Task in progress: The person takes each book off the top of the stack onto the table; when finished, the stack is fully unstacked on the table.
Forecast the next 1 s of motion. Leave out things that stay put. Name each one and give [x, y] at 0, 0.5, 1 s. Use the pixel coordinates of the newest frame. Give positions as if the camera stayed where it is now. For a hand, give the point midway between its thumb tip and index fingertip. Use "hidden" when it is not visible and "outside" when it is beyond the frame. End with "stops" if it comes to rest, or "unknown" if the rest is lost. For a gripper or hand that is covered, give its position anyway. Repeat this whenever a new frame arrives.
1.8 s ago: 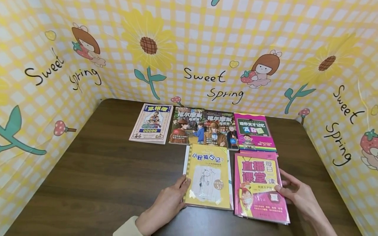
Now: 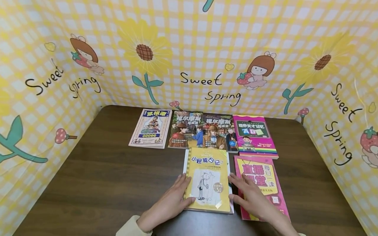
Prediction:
yellow diary book: [207, 179] [208, 177] [197, 178]
left hand: [187, 187] [187, 181] [175, 177]

